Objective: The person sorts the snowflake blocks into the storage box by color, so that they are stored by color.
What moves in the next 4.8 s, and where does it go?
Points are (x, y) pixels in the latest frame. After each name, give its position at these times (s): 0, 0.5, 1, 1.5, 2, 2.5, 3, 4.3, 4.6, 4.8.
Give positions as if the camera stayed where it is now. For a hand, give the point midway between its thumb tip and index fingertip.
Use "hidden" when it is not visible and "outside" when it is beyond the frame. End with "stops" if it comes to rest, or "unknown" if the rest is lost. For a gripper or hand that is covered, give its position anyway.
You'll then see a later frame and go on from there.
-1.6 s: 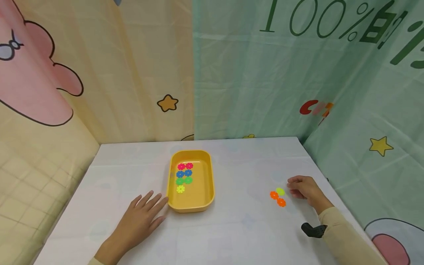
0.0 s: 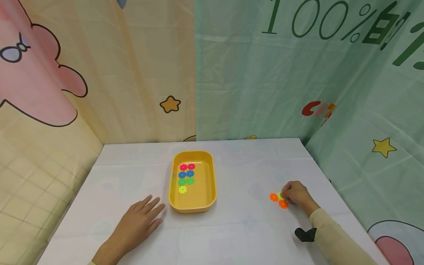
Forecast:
yellow snowflake block: (281, 196) (280, 196) (280, 198) (282, 193) (282, 194) (271, 177) (251, 161) (202, 163) (197, 166) (193, 169)
right hand: (283, 195) (282, 198) (282, 198) (284, 196) (284, 193) (275, 177) (254, 160) (203, 161) (198, 165) (194, 168)

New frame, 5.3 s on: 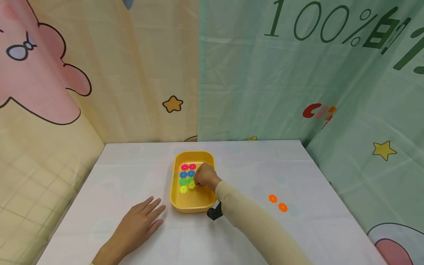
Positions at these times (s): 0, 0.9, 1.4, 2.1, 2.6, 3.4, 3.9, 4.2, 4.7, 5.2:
right hand: (192, 182) (194, 182) (195, 178) (235, 171) (266, 179) (284, 200) (280, 203) (281, 204) (281, 207) (282, 209)

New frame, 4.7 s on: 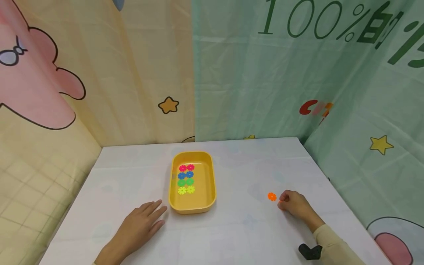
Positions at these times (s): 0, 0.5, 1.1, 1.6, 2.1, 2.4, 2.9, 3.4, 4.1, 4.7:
orange snowflake block: (282, 205) (282, 204) (281, 204) (279, 194) (269, 179) (254, 167) (232, 155) (216, 155) (194, 171) (183, 188)
left hand: (163, 217) (162, 217) (166, 214) (171, 221) stops
right hand: (280, 205) (281, 207) (281, 202) (280, 191) (270, 175) (255, 164) (233, 153) (216, 152) (195, 170) (183, 186)

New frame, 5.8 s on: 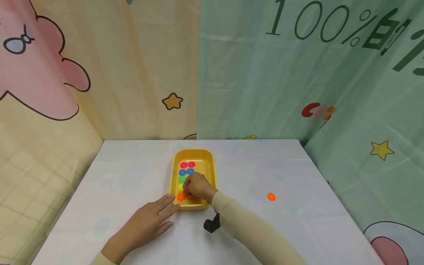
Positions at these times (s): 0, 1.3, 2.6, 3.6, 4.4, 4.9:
orange snowflake block: (271, 197) (271, 197) (272, 197) (271, 197) (265, 194) (258, 181)
right hand: (181, 192) (259, 172) (271, 193) (271, 201) (265, 193) (259, 179)

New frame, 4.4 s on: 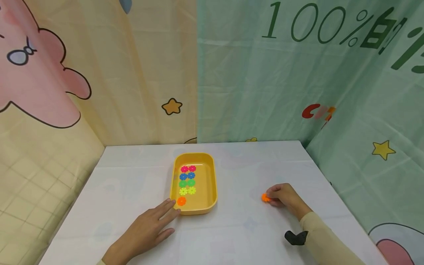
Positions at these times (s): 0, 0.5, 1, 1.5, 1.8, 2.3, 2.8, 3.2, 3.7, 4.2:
orange snowflake block: (266, 197) (259, 184) (248, 176) (227, 169) (212, 170) (203, 175) (197, 182) (192, 192) (191, 198) (190, 199)
right hand: (267, 195) (260, 181) (248, 174) (226, 166) (212, 166) (203, 172) (196, 180) (192, 190) (190, 196) (191, 195)

